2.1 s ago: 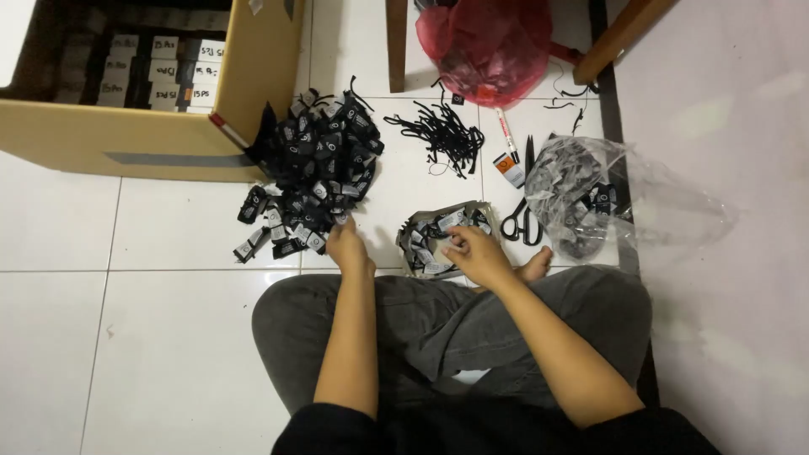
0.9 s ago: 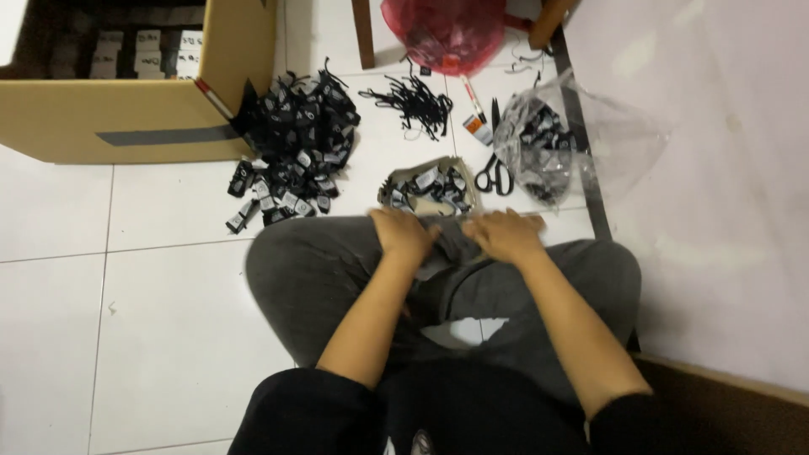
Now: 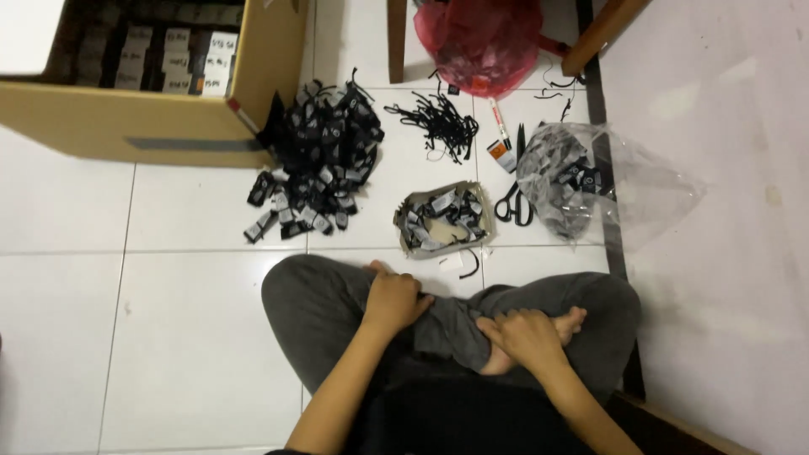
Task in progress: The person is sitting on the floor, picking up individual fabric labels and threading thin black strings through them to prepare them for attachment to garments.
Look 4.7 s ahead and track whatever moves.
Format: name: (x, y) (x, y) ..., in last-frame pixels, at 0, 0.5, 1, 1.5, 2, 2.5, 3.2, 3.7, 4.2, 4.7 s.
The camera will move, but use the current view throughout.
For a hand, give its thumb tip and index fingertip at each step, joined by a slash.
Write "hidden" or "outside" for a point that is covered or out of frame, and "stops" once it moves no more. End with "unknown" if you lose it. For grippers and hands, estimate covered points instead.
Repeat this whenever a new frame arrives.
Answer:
small cardboard tray of labels: (444, 220) (429, 210) (435, 226) stops
left hand: (429, 300)/(412, 292) (431, 266)/(432, 253) (434, 240)/(427, 209) (428, 206)/(432, 202) (427, 211)/(424, 206) (436, 216)/(432, 212) (416, 202)/(413, 200) (413, 204)/(410, 202) (418, 211)/(417, 210) (429, 213)/(425, 208)
right hand: (476, 329)/(500, 328) (459, 200)/(446, 188) (450, 222)/(445, 217) (458, 221)/(463, 214) (462, 216)/(455, 223) (444, 218)/(447, 219) (462, 214)/(455, 205) (447, 218)/(444, 213) (439, 212)/(440, 206) (435, 210)/(432, 199)

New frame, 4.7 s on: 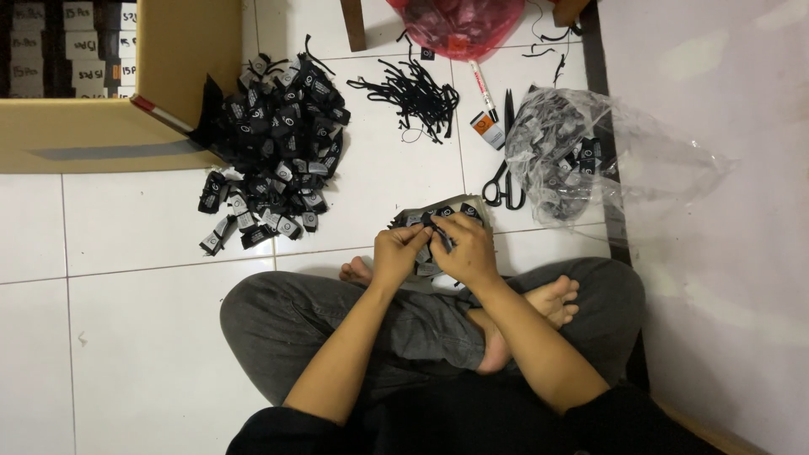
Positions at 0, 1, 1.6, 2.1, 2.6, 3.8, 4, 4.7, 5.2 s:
stack of black fabric labels: (427, 231) (425, 231) (426, 231) (426, 231) (433, 230) (409, 221) (409, 222) (414, 231) (426, 237)
left hand: (429, 233)/(424, 227) (422, 226)/(419, 221) (416, 227)/(416, 223) (418, 227)/(419, 224) (429, 237)/(425, 227) (402, 219)/(401, 216) (402, 218)/(401, 215) (411, 227)/(408, 225) (419, 229)/(415, 229)
right hand: (434, 233)/(430, 221) (434, 235)/(437, 228) (434, 237)/(433, 238) (436, 242)/(438, 252) (439, 230)/(443, 230) (449, 228)/(443, 222) (450, 246)/(447, 234) (454, 234)/(459, 239) (437, 249)/(444, 253)

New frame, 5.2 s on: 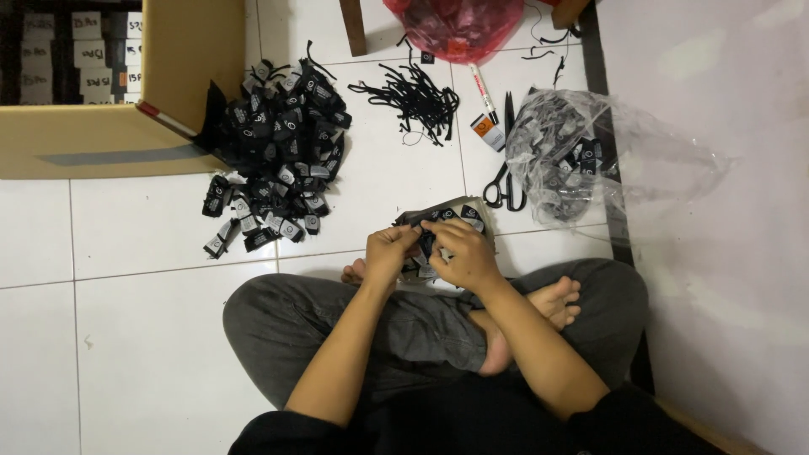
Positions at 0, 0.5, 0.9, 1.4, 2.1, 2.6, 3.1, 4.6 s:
stack of black fabric labels: (425, 238) (423, 236) (435, 234) (435, 235) (437, 235) (403, 226) (409, 227) (423, 235)
left hand: (418, 230)/(415, 230) (414, 228)/(415, 228) (430, 242)/(428, 231) (429, 243)/(427, 227) (432, 246)/(428, 231) (400, 229)/(396, 218) (404, 232)/(403, 221) (419, 228)/(415, 223)
right hand: (435, 249)/(442, 253) (434, 244)/(438, 251) (435, 233)/(441, 226) (439, 229)/(442, 226) (433, 228)/(441, 229) (438, 243)/(432, 227) (448, 241)/(463, 242) (430, 248)/(431, 216)

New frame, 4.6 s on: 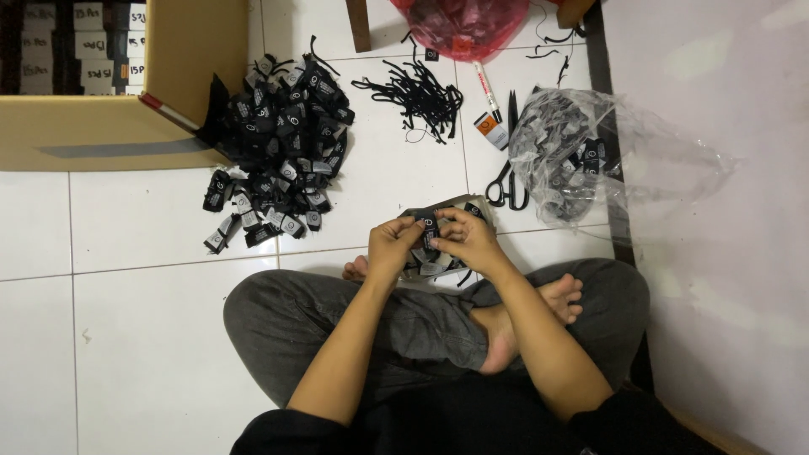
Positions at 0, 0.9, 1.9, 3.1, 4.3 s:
stack of black fabric labels: (427, 233) (413, 224) (435, 232) (419, 230) (428, 232)
right hand: (434, 246)/(435, 214) (438, 243)/(443, 239) (435, 240)/(447, 194) (450, 235)/(447, 220) (438, 226)/(442, 230)

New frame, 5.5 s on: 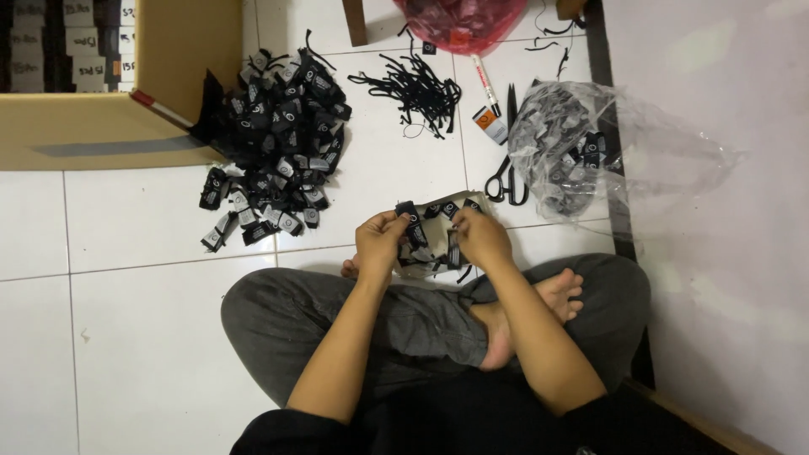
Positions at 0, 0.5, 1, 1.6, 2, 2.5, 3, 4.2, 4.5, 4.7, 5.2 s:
stack of black fabric labels: (412, 224) (424, 226) (427, 231) (407, 223) (400, 220) (409, 226) (425, 233) (434, 239) (427, 233) stops
left hand: (407, 219)/(403, 216) (423, 229)/(419, 225) (423, 225)/(417, 222) (399, 219)/(397, 216) (393, 217)/(391, 213) (403, 221)/(400, 217) (422, 233)/(419, 227) (435, 243)/(430, 237) (424, 228)/(419, 224) (421, 226)/(416, 224) (428, 239)/(419, 233)
right hand: (461, 238)/(456, 226) (431, 225)/(435, 208) (438, 216)/(432, 220) (439, 257)/(439, 249) (447, 242)/(437, 238) (446, 233)/(441, 223) (439, 250)/(431, 212) (436, 253)/(440, 196) (431, 242)/(436, 227) (432, 242)/(435, 231) (433, 233)/(429, 227)

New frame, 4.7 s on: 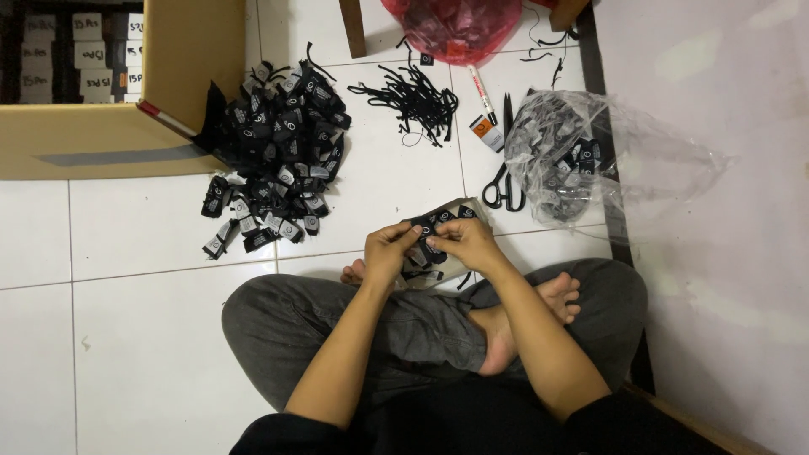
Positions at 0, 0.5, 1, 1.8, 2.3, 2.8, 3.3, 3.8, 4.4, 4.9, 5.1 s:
stack of black fabric labels: (423, 235) (423, 231) (424, 231) (426, 246) (440, 240) (429, 244) stops
left hand: (420, 229)/(415, 228) (426, 243)/(418, 236) (425, 234)/(417, 231) (424, 236)/(425, 235) (434, 233)/(430, 234) (428, 233)/(424, 233) (431, 235)/(429, 232) stops
right hand: (430, 245)/(433, 235) (432, 236)/(428, 230) (433, 234)/(429, 228) (431, 240)/(431, 233) (445, 237)/(450, 233) (440, 245)/(449, 244) (438, 246)/(445, 241) (444, 240)/(437, 243) stops

